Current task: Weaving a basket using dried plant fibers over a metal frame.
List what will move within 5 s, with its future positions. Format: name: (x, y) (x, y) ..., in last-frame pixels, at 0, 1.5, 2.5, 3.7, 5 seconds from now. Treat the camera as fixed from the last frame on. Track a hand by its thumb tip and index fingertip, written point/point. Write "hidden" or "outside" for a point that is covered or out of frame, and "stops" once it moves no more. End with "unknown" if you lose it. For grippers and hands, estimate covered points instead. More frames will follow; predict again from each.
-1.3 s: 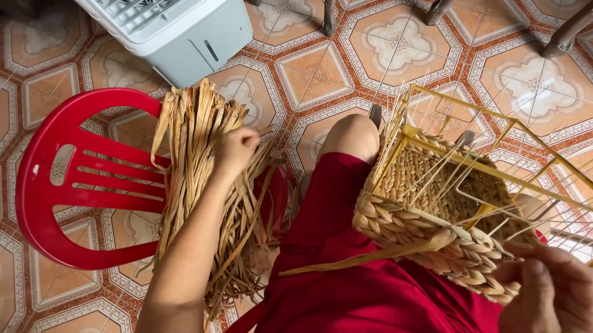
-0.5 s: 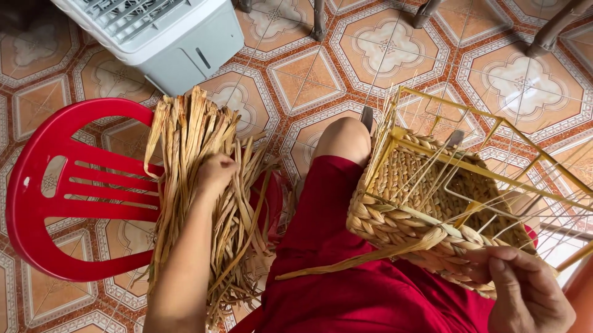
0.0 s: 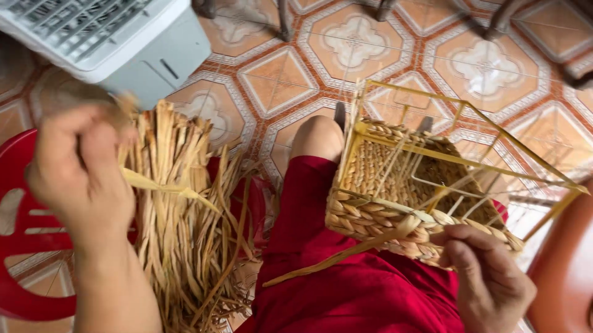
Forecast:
woven basket on yellow metal frame: (422, 180) (429, 189) stops
long dried fiber strand: (158, 186) (282, 249) (280, 181) (273, 184) (272, 250)
short dried fiber strand: (343, 254) hidden hidden (251, 254) hidden
left hand: (129, 131)/(138, 126) (407, 247)/(401, 206) (383, 216)/(377, 212) (353, 213)/(358, 206) (386, 210)/(381, 197)
right hand: (452, 247)/(450, 234) (414, 217)/(414, 207) (398, 215)/(401, 204) (407, 220)/(416, 209) (391, 219)/(391, 205)

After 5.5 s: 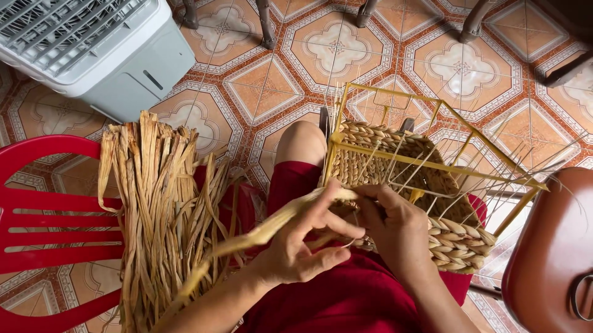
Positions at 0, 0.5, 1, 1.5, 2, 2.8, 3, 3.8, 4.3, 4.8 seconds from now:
long dried fiber strand: (255, 236) (317, 226) (308, 209) hidden hidden (239, 239) (243, 206) (375, 157) (406, 168) (238, 160)
short dried fiber strand: (320, 242) (306, 228) (293, 215) (280, 201) (309, 236) (295, 208) (292, 201) (294, 243) (290, 236) (290, 236)
left hand: (339, 251)/(333, 180) (322, 204)/(334, 192) (306, 218)/(312, 214) (346, 197)/(356, 186) (305, 191)/(307, 177) (305, 199)/(305, 203) (273, 166)/(294, 177) (295, 172)/(302, 171) (304, 164)/(307, 160) (221, 152)/(243, 163)
right hand: (363, 201)/(360, 189) (364, 201)/(369, 196) (343, 218)/(347, 195) (364, 199)/(362, 187) (351, 194)/(346, 186) (328, 204)/(329, 188) (339, 193)/(344, 184) (351, 197)/(343, 182) (415, 213)/(405, 201) (377, 210)/(372, 199)

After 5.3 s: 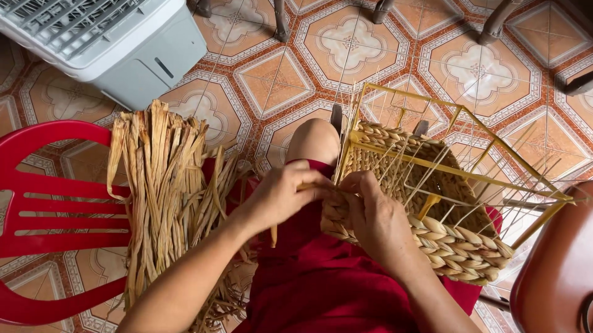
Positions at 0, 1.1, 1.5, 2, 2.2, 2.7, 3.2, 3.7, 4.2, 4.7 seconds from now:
woven basket on yellow metal frame: (424, 190) (405, 175) (381, 171) (372, 167) (374, 165) (389, 161) (388, 161) (384, 161) (390, 161) (381, 164)
long dried fiber strand: (310, 187) (419, 273) (406, 265) (393, 271) (397, 271) (397, 267) (464, 204) (457, 153) (445, 154) (418, 153)
short dried fiber strand: (275, 231) (522, 260) (474, 252) (484, 171) (532, 188) (469, 153) (424, 175) hidden hidden hidden
left hand: (325, 192)/(326, 182) (314, 142)/(304, 125) (292, 159)/(279, 141) (441, 201)/(447, 201) (461, 202)/(461, 196) (468, 188)/(494, 171) (437, 208)/(448, 189) (493, 196)/(495, 177) (496, 168)/(480, 168) (462, 192)/(473, 170)
right hand: (350, 197)/(348, 187) (519, 222)/(520, 211) (494, 218)/(493, 198) (479, 205)/(479, 198) (487, 205)/(485, 202) (473, 208)/(471, 194) (509, 197)/(507, 187) (464, 196)/(470, 190) (476, 195)/(475, 195) (462, 198)/(459, 188)

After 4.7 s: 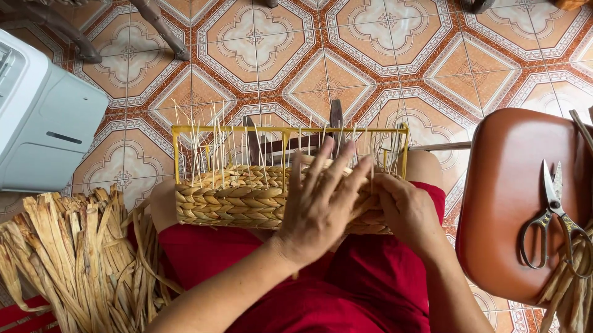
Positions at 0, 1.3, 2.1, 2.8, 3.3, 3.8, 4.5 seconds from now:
long dried fiber strand: (315, 162) (348, 226) (344, 296) (300, 178) (429, 204) (255, 158) (311, 194)
short dried fiber strand: hidden (391, 162) (335, 190) (344, 191) (352, 184) (359, 176) (332, 201)
left hand: (362, 196)/(364, 171) (365, 186)/(367, 183) (358, 229)/(354, 219) (305, 171)/(322, 175) (376, 204)/(374, 200) (343, 192)/(337, 188) (306, 194)/(295, 198)
right hand: (380, 190)/(374, 179) (381, 188)/(380, 179) (370, 185)/(367, 179) (359, 192)/(358, 184) (368, 184)/(369, 174) (360, 186)/(361, 184) (363, 189)/(361, 178)

